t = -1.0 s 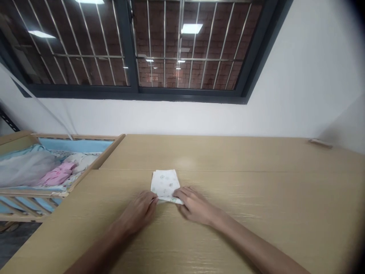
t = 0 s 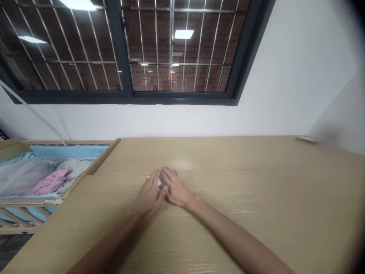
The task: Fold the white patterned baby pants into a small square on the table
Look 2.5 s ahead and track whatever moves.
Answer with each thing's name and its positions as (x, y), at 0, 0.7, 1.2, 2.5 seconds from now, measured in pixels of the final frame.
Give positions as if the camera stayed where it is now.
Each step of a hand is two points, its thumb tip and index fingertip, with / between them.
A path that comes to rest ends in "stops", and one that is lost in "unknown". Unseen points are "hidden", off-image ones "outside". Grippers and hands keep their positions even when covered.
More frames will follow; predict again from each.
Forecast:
white patterned baby pants: (160, 183) (161, 185) (162, 178) (163, 190)
left hand: (163, 185)/(159, 171) (160, 197)/(156, 179) (152, 181)/(155, 178) (176, 220)/(172, 197)
right hand: (164, 185)/(161, 170) (168, 192)/(166, 176) (172, 175)/(169, 167) (161, 183)/(154, 174)

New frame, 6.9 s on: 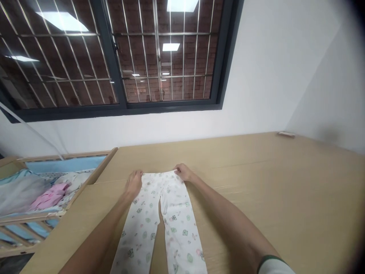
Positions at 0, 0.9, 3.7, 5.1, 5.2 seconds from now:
left hand: (140, 174)/(143, 175) (195, 206)/(185, 211) (153, 250)/(155, 239) (143, 239)/(149, 234) (145, 230)/(148, 223)
right hand: (176, 171)/(175, 172) (177, 167)/(176, 167) (154, 183)/(150, 177) (170, 240)/(155, 225) (169, 234)/(156, 224)

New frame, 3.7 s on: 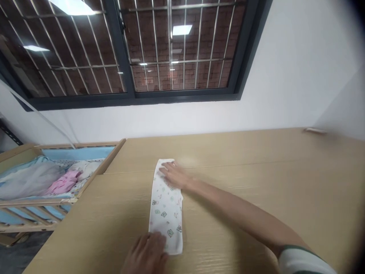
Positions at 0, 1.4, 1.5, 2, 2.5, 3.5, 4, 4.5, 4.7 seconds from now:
white patterned baby pants: (167, 207) (169, 208) (169, 205) (168, 188) (168, 181) (167, 184) (167, 176) stops
left hand: (164, 252)/(166, 240) (155, 244)/(161, 238) (156, 233)/(159, 225) (160, 167)/(160, 167) (178, 221)/(173, 214) (157, 197)/(158, 199) (157, 173)/(156, 176) (170, 176)/(164, 162) (172, 181)/(165, 167)
right hand: (164, 179)/(160, 172) (185, 248)/(168, 229) (184, 241)/(169, 228) (175, 168)/(173, 167) (158, 205)/(149, 193) (177, 209)/(174, 196) (175, 169)/(176, 172) (168, 174)/(166, 163) (167, 178)/(164, 168)

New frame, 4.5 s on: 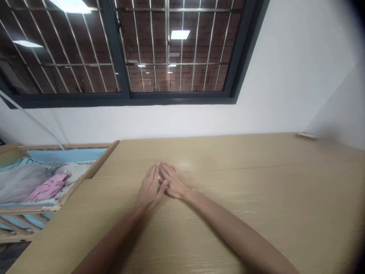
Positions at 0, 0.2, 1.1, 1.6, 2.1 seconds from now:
left hand: (163, 181)/(157, 166) (165, 187)/(159, 171) (152, 181)/(155, 178) (160, 193)/(156, 185) (179, 215)/(174, 204)
right hand: (162, 180)/(160, 167) (161, 184)/(157, 173) (171, 175)/(168, 167) (163, 172)/(165, 164) (153, 199)/(143, 193)

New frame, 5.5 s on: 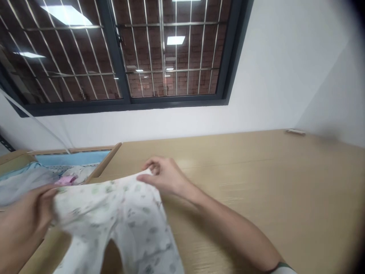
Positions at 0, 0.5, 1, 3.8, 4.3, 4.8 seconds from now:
white patterned baby pants: (114, 221) (164, 200) (170, 205) (158, 205) (159, 209) (160, 199)
right hand: (139, 178)/(143, 171) (181, 163)/(178, 164) (178, 163)/(178, 164) (155, 184)/(150, 178) (170, 251)/(162, 244) (171, 232)/(159, 226)

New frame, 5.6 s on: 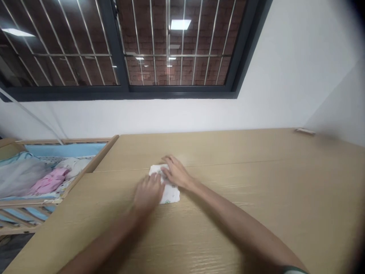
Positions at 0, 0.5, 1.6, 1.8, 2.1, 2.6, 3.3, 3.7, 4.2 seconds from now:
white patterned baby pants: (167, 188) (160, 175) (159, 179) (160, 185) (162, 185) (161, 183) (163, 183) (162, 183) (163, 180)
left hand: (163, 184)/(160, 179) (173, 223)/(163, 205) (148, 194)/(150, 196) (150, 197)/(150, 191) (150, 184)/(150, 187) (149, 182)/(145, 180) (164, 195)/(157, 177) (164, 197)/(158, 179) (152, 185)/(152, 178)
right hand: (162, 169)/(160, 161) (150, 197)/(143, 186) (174, 192)/(170, 191) (173, 186)/(169, 188) (172, 179)/(167, 178) (172, 174)/(172, 167) (167, 189)/(163, 175) (169, 194)/(164, 176) (172, 171)/(171, 164)

